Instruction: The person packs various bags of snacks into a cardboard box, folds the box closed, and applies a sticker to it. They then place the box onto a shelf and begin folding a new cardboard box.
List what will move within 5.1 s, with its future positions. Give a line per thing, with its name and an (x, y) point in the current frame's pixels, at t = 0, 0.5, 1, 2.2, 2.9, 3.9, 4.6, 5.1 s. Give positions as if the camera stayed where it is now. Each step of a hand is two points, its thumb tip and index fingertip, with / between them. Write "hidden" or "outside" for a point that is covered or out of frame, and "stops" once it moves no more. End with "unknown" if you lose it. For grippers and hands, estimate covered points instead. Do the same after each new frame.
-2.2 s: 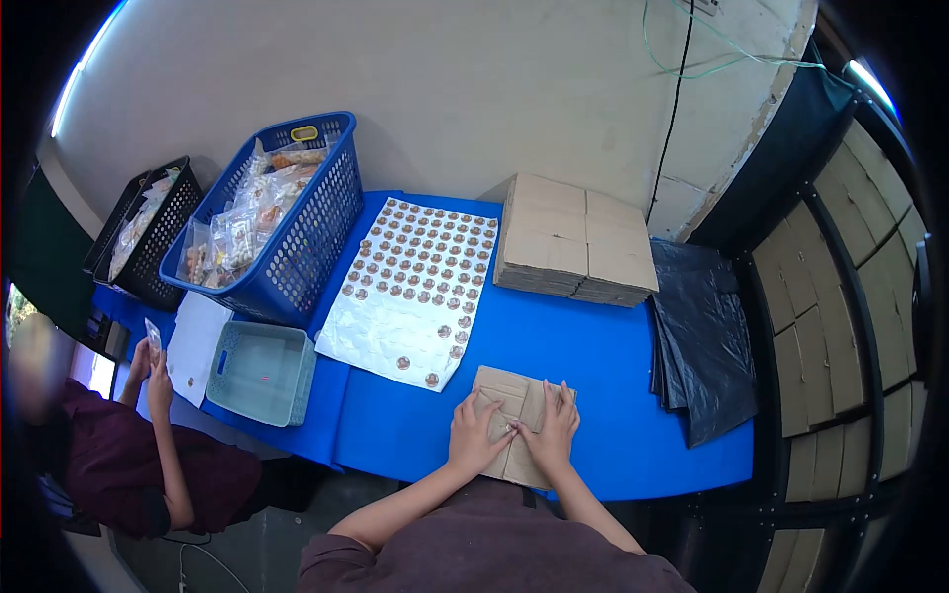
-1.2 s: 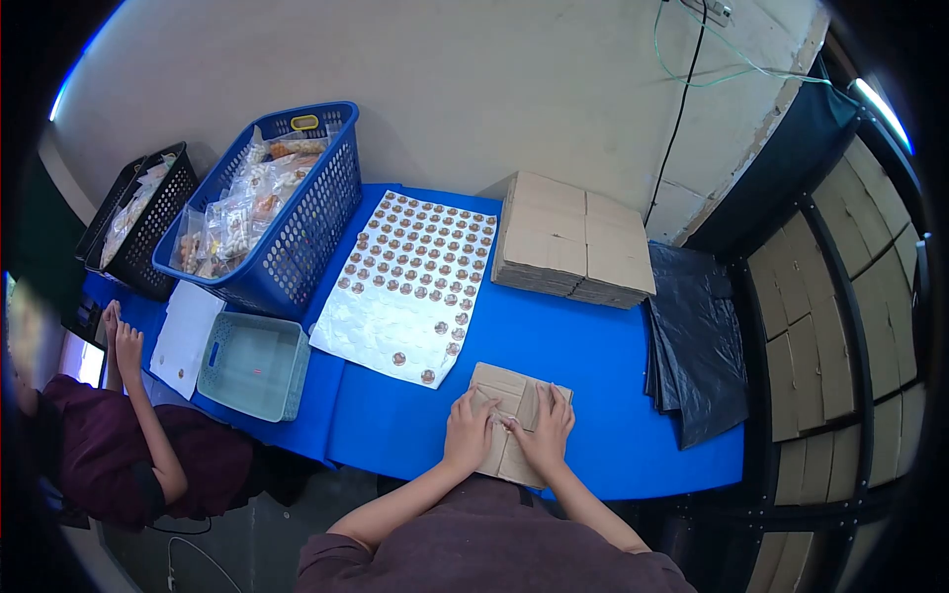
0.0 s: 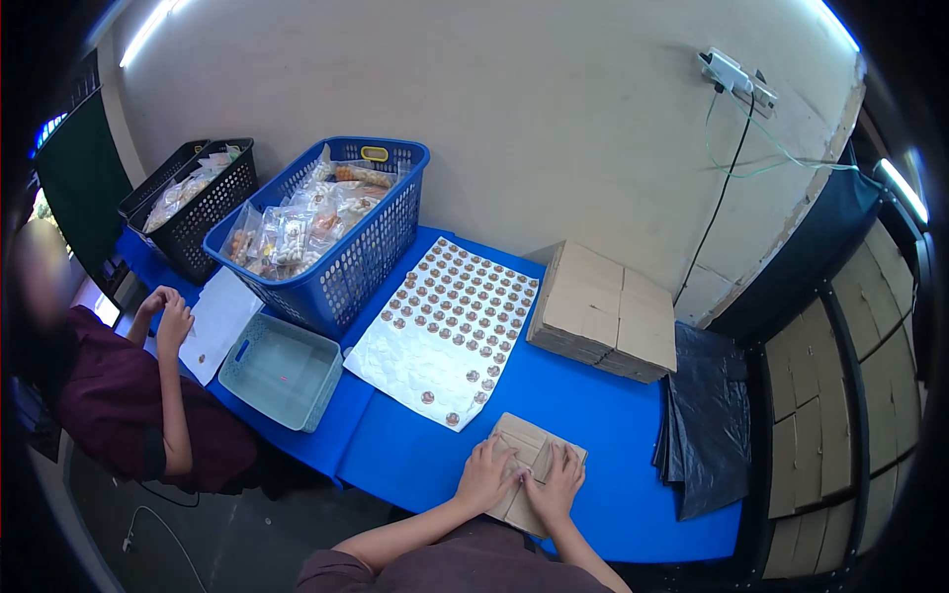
cardboard box sealed with a round sticker: (528, 473) (528, 473) (528, 473) (527, 474) (500, 494) outside hidden hidden
left hand: (516, 470)/(516, 449) (517, 474)/(515, 450) (517, 477)/(516, 450) (508, 466)/(508, 441) (464, 514)/(447, 474) outside/(385, 569) unknown
right hand: (527, 471)/(557, 445) (529, 479)/(560, 450) (524, 482)/(552, 451) (558, 478)/(575, 453) unknown

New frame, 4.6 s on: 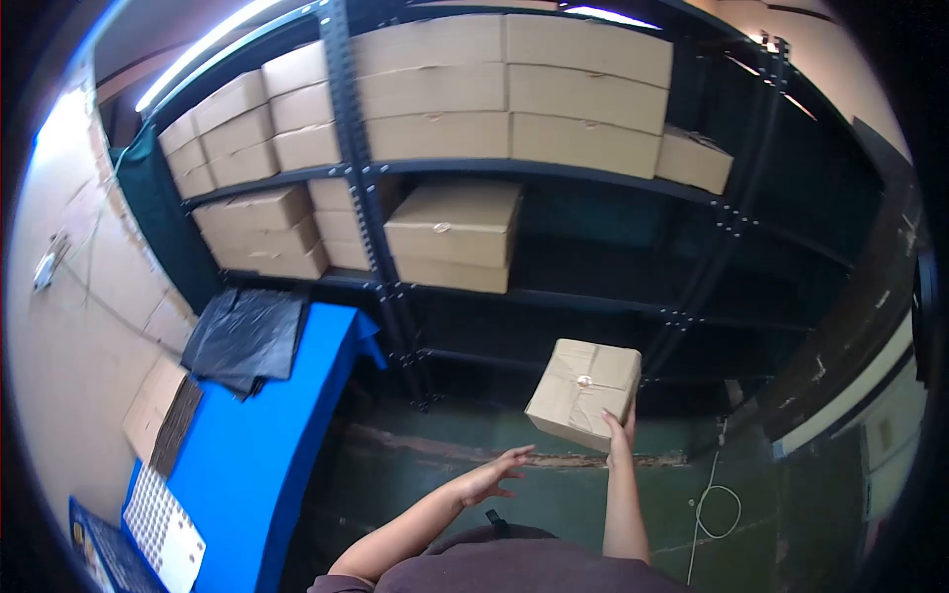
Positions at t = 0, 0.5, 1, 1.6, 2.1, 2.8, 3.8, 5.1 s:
cardboard box sealed with a round sticker: (586, 391) (649, 349) (713, 154) (717, 126) (703, 130) (699, 106) (695, 123) (697, 121)
left hand: (526, 456)/(532, 450) (603, 402)/(600, 325) (643, 192)/(645, 125) (673, 158)/(665, 110) (675, 146)/(698, 130) (698, 165)/(708, 141) (686, 197)/(694, 176) (405, 435)/(365, 442)
right hand: (603, 413)/(629, 394) (705, 398)/(689, 379) (753, 305)/(756, 241) (763, 184)/(780, 178) (718, 149)/(738, 124) (718, 133)/(726, 100) (714, 150)/(719, 118) (636, 289)/(633, 288)

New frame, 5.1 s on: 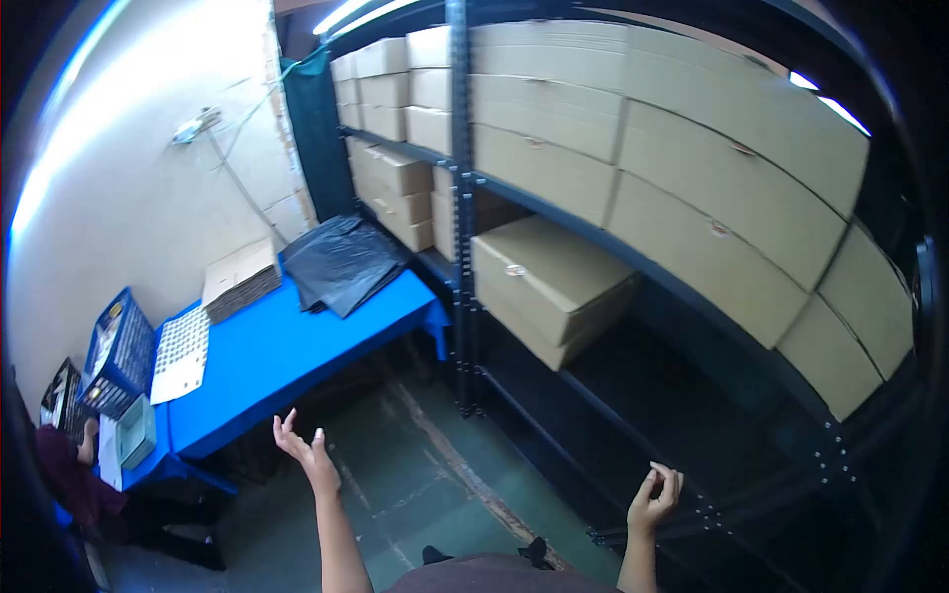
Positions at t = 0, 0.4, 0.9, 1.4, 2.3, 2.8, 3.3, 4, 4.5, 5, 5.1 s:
folding cardboard box with loose flaps: (239, 270) (239, 270) (239, 270) (239, 270) (239, 270) (239, 270) (236, 275) (206, 272) (199, 348) (202, 360) (206, 362)
left hand: (317, 430)/(289, 411) (186, 516)/(174, 510) (186, 576)/(181, 578) (183, 430)/(170, 425) (149, 393)/(145, 387) (141, 383)/(137, 381) (134, 407)/(131, 405) (136, 362)/(126, 359) (163, 378)/(170, 375) (177, 374)/(184, 365) (181, 375)/(186, 366)
right hand: (659, 471)/(657, 467) (474, 422)/(473, 414) (308, 385)/(308, 365) (306, 302)/(313, 284) (211, 313)/(210, 304) (207, 318)/(203, 309) (211, 319)/(197, 302) (161, 241)/(165, 238) (188, 271)/(192, 254) (180, 361)/(186, 348) (188, 360)/(196, 353)

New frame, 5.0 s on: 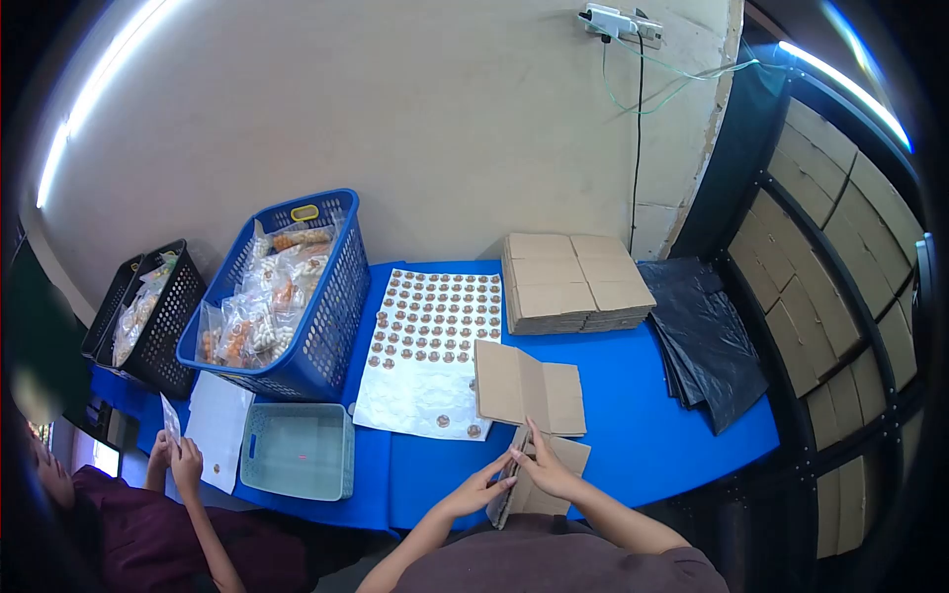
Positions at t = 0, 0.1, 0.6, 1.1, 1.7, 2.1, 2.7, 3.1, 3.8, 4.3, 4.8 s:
folding cardboard box with loose flaps: (529, 430) (529, 428) (522, 420) (531, 372) (531, 430) (523, 446) (522, 446) (526, 425) (528, 431) (547, 427) (537, 441)
left hand: (513, 479)/(514, 450) (516, 478)/(515, 449) (472, 452)/(467, 436) (457, 427)/(456, 424) (439, 427)/(431, 416) (488, 466)/(498, 465) (466, 498)/(492, 492) (493, 491)/(495, 466) (485, 477)/(468, 450) (488, 446)/(484, 421) (482, 400)/(503, 389)
right hand: (518, 450)/(527, 419) (526, 444)/(532, 422) (541, 440)/(541, 428) (649, 386)/(650, 372) (674, 391)/(687, 355) (598, 425)/(627, 368) (590, 435)/(593, 376) (601, 430)/(603, 401) (577, 429)/(595, 374) (578, 411)/(580, 402) (585, 459)/(595, 447)

